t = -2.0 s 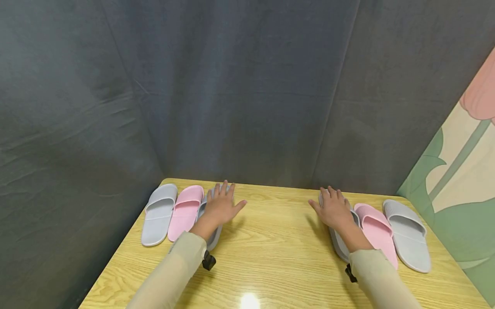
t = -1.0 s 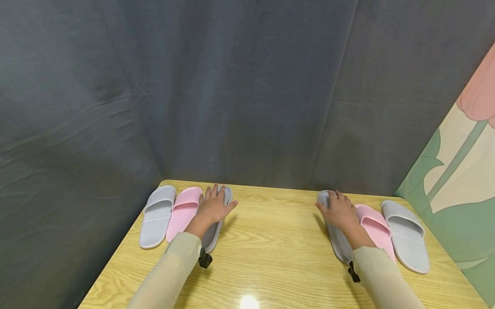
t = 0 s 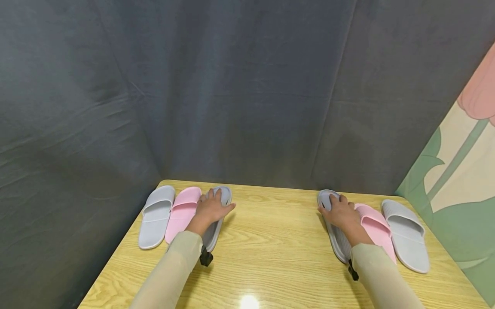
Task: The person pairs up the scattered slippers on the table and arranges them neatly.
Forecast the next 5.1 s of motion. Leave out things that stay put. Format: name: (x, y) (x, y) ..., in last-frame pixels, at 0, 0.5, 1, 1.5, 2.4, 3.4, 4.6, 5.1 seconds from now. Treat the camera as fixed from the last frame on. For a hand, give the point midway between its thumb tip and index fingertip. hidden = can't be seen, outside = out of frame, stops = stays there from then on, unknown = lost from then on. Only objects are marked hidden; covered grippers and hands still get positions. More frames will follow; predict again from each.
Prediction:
blue-gray slipper: (211, 221) (213, 220) (214, 220) (221, 219) (230, 219) (239, 220) (249, 220) (253, 221)
blue-gray slipper: (338, 227) (337, 227) (337, 226) (333, 224) (324, 223) (311, 221) (299, 221) (296, 221)
left hand: (232, 196) (231, 199) (232, 199) (237, 195) (245, 195) (253, 196) (262, 196) (267, 196)
right hand: (331, 202) (332, 202) (331, 201) (329, 197) (319, 196) (307, 196) (296, 194) (293, 195)

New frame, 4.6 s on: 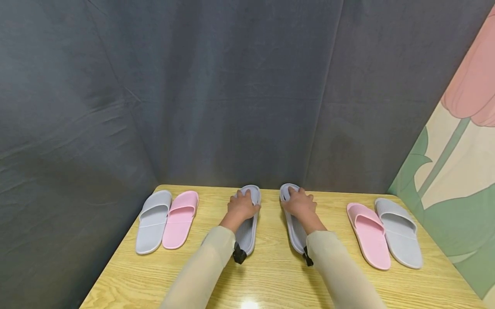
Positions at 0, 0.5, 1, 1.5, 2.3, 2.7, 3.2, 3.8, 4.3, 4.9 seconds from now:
blue-gray slipper: (246, 221) (250, 222) (252, 222) stops
blue-gray slipper: (295, 221) (293, 221) (290, 221) (287, 222) stops
left hand: (259, 197) (263, 198) (265, 197) (266, 198) (264, 197) (265, 197) (264, 195) (263, 191) (257, 192) (243, 193)

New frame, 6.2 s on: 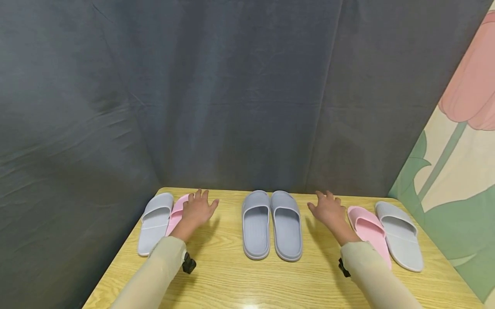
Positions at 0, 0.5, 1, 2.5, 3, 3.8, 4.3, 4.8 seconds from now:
left hand: (218, 195) (211, 195) (205, 197) (201, 203) stops
right hand: (319, 198) (328, 201) (335, 202) (356, 212) stops

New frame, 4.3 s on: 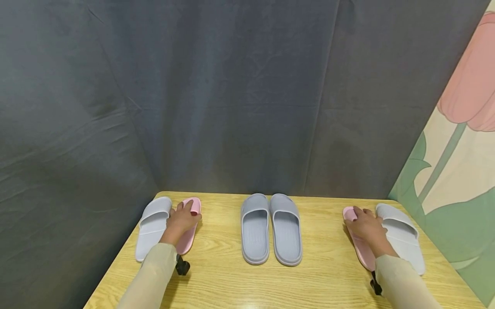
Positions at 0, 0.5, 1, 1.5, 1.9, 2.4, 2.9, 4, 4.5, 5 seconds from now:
pink slipper: (184, 227) (184, 226) (183, 226) (185, 226) (186, 226) (188, 224) (189, 223) (193, 222) stops
pink slipper: (364, 239) (363, 239) (364, 238) (362, 236) (359, 234) (355, 232) (350, 230) (338, 225) (331, 223) (325, 221)
left hand: (201, 207) (201, 208) (200, 207) (201, 207) (203, 205) (205, 203) (206, 202) (208, 199) stops
right hand: (357, 214) (357, 214) (358, 213) (357, 211) (352, 209) (348, 206) (343, 204) (330, 200) (324, 198) (318, 196)

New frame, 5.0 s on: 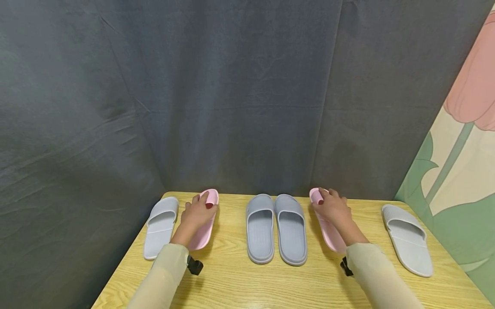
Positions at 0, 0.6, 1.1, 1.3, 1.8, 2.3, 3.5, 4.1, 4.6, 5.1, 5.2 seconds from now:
pink slipper: (202, 220) (203, 219) (204, 218) (205, 218) (207, 217) (207, 217) stops
pink slipper: (329, 221) (322, 218) (316, 217) (313, 217) (306, 214) (299, 214) (282, 214) (275, 213) (268, 213) (260, 212) (258, 213)
right hand: (323, 197) (316, 194) (309, 193) (307, 192) (300, 190) (293, 190) (275, 188) (267, 188) (261, 188) (253, 188) (252, 188)

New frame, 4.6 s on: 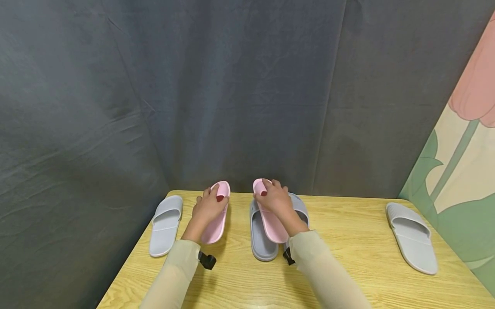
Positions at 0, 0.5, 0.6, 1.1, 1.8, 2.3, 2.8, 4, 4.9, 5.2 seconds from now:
pink slipper: (271, 211) (264, 210) (262, 211) (257, 212) (249, 213) (245, 213) (241, 214) (234, 217) (233, 223) (233, 223)
right hand: (265, 187) (257, 186) (256, 186) (250, 187) (246, 189) (243, 189) (240, 189) (235, 192) (233, 199) (234, 199)

